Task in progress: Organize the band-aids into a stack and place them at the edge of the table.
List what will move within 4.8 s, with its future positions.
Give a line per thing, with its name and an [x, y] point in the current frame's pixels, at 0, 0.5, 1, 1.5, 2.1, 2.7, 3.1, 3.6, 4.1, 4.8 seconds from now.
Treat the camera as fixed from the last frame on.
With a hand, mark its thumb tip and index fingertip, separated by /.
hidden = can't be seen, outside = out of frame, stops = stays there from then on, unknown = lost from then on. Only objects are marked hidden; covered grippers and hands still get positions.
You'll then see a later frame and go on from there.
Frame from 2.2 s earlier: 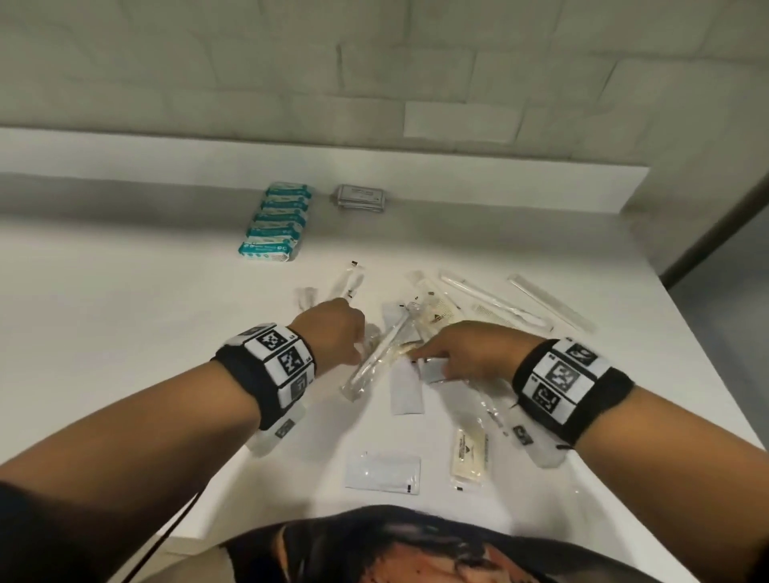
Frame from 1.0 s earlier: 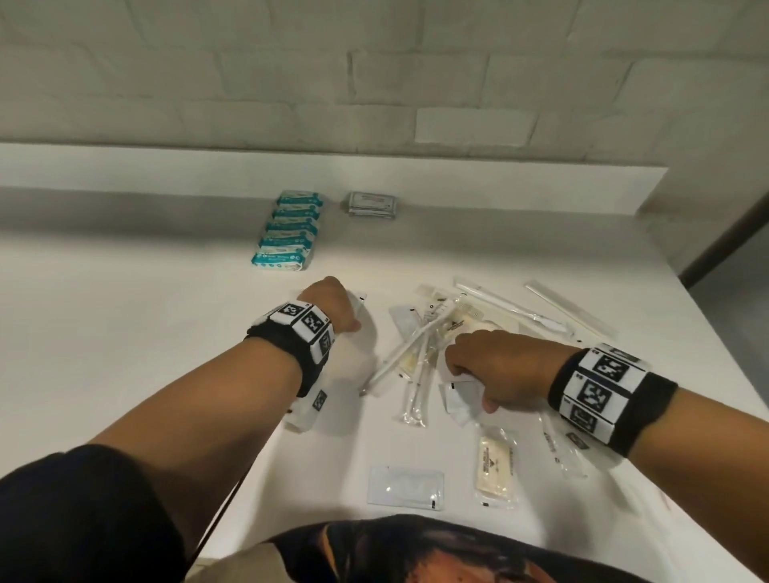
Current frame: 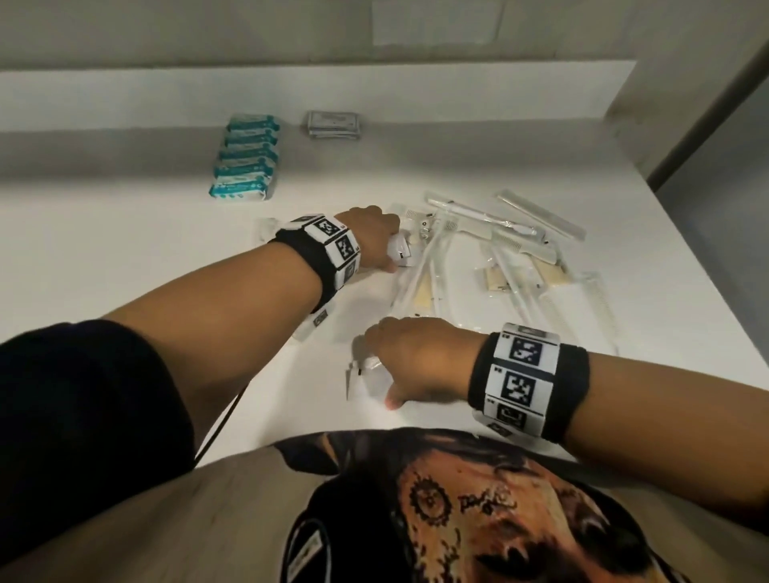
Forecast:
stack of white band-aid packets: [370, 376] [409, 340] [409, 189] [426, 170] [448, 180] [457, 173] [443, 148] [421, 164] [472, 155] [517, 143]
left hand: [398, 266]/[389, 233] [388, 254]/[370, 250] [402, 165]/[439, 174] [437, 187]/[444, 173] [457, 151]/[483, 180] [467, 170]/[476, 168] [464, 168]/[466, 150] [442, 158]/[464, 157] [511, 148]/[494, 169] [431, 160]/[445, 164]
right hand: [388, 400]/[352, 356] [428, 358]/[415, 327] [411, 180]/[412, 170] [449, 154]/[461, 148] [480, 171]/[483, 174] [504, 191]/[487, 142] [487, 139]/[481, 146] [510, 130]/[523, 110] [501, 147]/[454, 128] [510, 135]/[505, 121]

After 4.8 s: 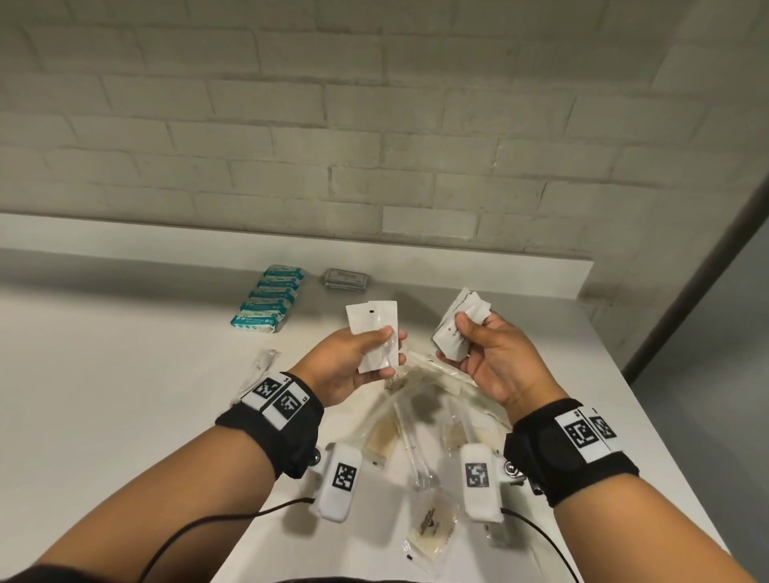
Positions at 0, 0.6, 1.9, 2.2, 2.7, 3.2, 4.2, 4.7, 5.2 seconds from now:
stack of white band-aid packets: [460, 325] [408, 341] [446, 317] [419, 320] [388, 330] [380, 340] [325, 325] [330, 380] [331, 362]
left hand: [392, 328]/[404, 332] [385, 332]/[385, 311] [383, 331]/[382, 327] [392, 334]/[391, 328] [400, 307]/[419, 319] [399, 347]/[410, 344] [337, 293]/[355, 306] [314, 393]/[326, 373] [334, 379]/[328, 366]
right hand: [455, 317]/[451, 307] [432, 351]/[415, 337] [445, 312]/[436, 306] [422, 314]/[412, 310] [379, 328]/[402, 278] [374, 384]/[369, 277] [342, 328]/[341, 331] [331, 375]/[336, 377] [349, 374]/[345, 366]

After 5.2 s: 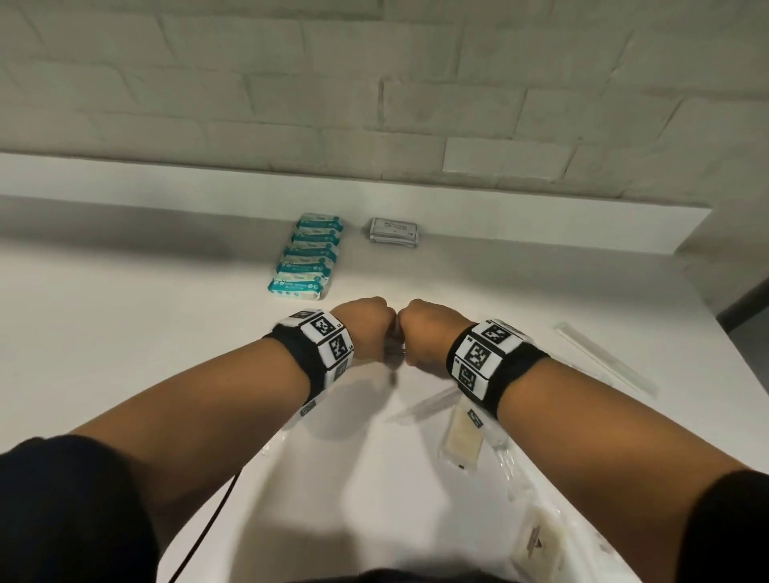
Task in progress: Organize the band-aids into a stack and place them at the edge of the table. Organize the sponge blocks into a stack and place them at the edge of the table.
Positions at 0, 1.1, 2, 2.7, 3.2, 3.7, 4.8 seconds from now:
stack of white band-aid packets: [395, 340] [390, 252] [386, 262] stops
stack of wrapped beige sponge blocks: [540, 545] [540, 545] [540, 545] [540, 545] [540, 545] [552, 560] [557, 383]
left hand: [399, 359]/[389, 342] [377, 271]/[380, 263] [379, 390]/[369, 367] [467, 437]/[453, 388] [577, 572]/[540, 542] outside/[530, 510] [581, 405]/[527, 379]
right hand: [417, 353]/[409, 343] [401, 275]/[404, 264] [465, 356]/[449, 353] [493, 353]/[489, 356] [592, 454]/[562, 429] [679, 451]/[685, 458] [609, 480]/[581, 423]

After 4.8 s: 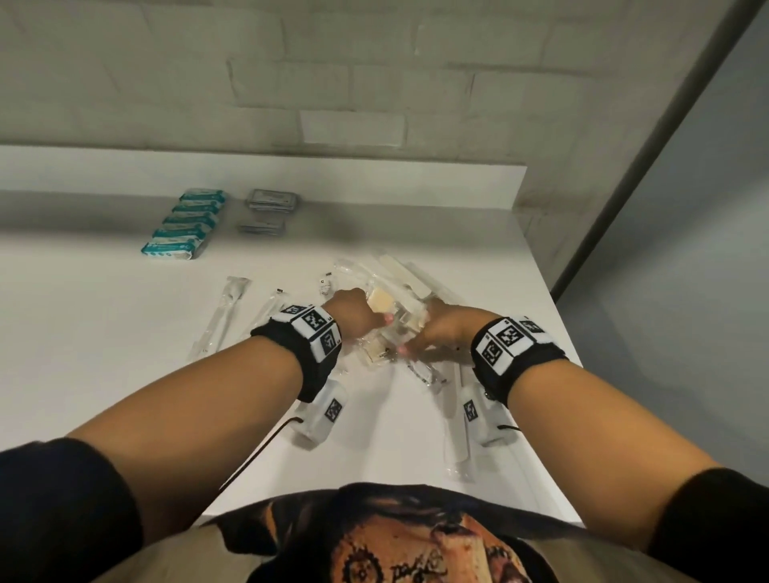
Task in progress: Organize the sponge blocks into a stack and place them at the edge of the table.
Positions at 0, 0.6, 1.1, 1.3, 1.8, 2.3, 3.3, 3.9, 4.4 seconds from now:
stack of wrapped beige sponge blocks: [381, 304] [409, 327] [370, 265] [338, 265] [259, 269] [264, 247] [208, 265] [212, 260] [227, 252]
left hand: [393, 317]/[363, 306] [406, 359]/[375, 320] [375, 261]/[382, 260] [346, 240]/[366, 253] [268, 234]/[280, 244] [285, 253]/[292, 232] [219, 233]/[221, 242] [218, 254]/[226, 254] [233, 238]/[245, 242]
right hand: [403, 366]/[398, 333] [433, 333]/[442, 313] [407, 272]/[398, 258] [365, 271]/[362, 254] [313, 258]/[323, 250] [313, 231]/[308, 212] [312, 228]/[314, 235] [298, 237]/[307, 243] [262, 240]/[267, 236]

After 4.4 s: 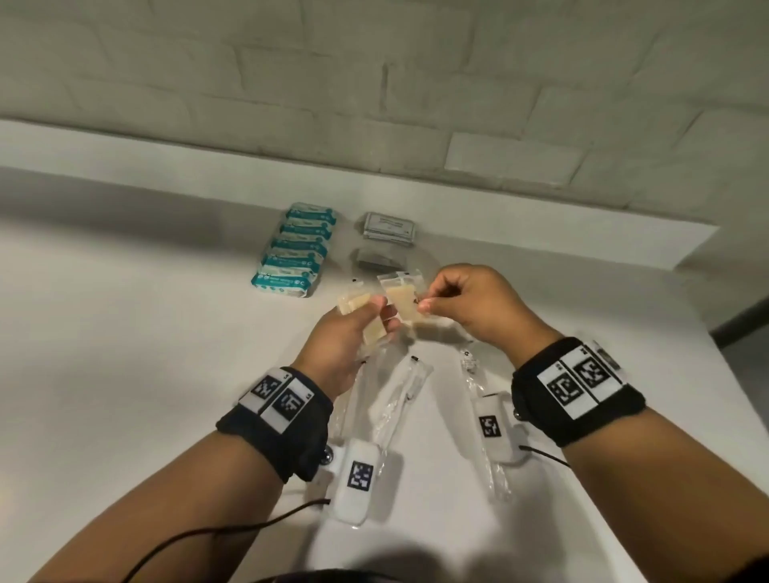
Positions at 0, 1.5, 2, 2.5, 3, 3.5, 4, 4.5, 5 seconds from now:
stack of wrapped beige sponge blocks: [371, 314] [374, 337] [375, 323] [370, 300] [380, 284] [372, 326] [362, 311] [368, 295] [370, 299]
left hand: [380, 298]/[394, 305] [375, 311]/[376, 312] [378, 325]/[381, 315] [396, 300]/[398, 293] [418, 307]/[405, 286] [374, 327]/[377, 308] [374, 312]/[372, 308] [393, 297]/[391, 291] [401, 306]/[394, 295]
right hand: [419, 307]/[426, 303] [463, 292]/[466, 301] [433, 281]/[430, 286] [420, 295]/[419, 276] [420, 316]/[421, 312] [455, 277]/[458, 276] [405, 273]/[412, 275] [431, 303]/[423, 302] [455, 289]/[458, 287]

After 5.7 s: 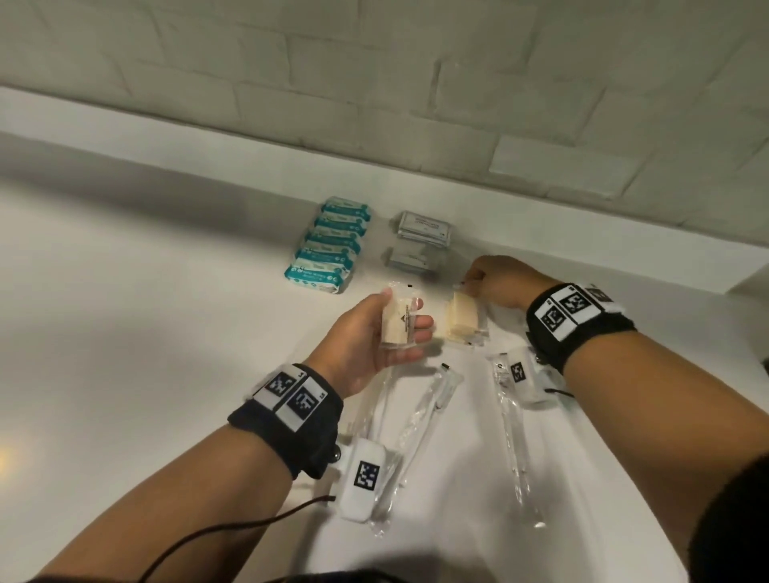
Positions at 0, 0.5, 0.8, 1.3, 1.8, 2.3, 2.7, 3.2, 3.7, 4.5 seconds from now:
stack of wrapped beige sponge blocks: [399, 319] [444, 304] [453, 312] [517, 322] [472, 311] [475, 327] [445, 306] [453, 309] [456, 309] [408, 277]
left hand: [391, 292]/[423, 305] [420, 275]/[459, 306] [452, 309]/[451, 295] [469, 319]/[471, 313] [459, 302]/[454, 314] [460, 318]/[451, 319] [441, 328]/[419, 274] [469, 338]/[441, 277] [452, 335]/[443, 285] [410, 279]/[406, 278]
right hand: [466, 286]/[471, 285] [463, 298]/[468, 296] [490, 302]/[481, 282] [522, 295]/[523, 299] [475, 283]/[481, 284] [463, 321]/[468, 319] [446, 323]/[450, 296] [455, 336]/[455, 297] [470, 335]/[464, 314] [410, 277]/[411, 289]

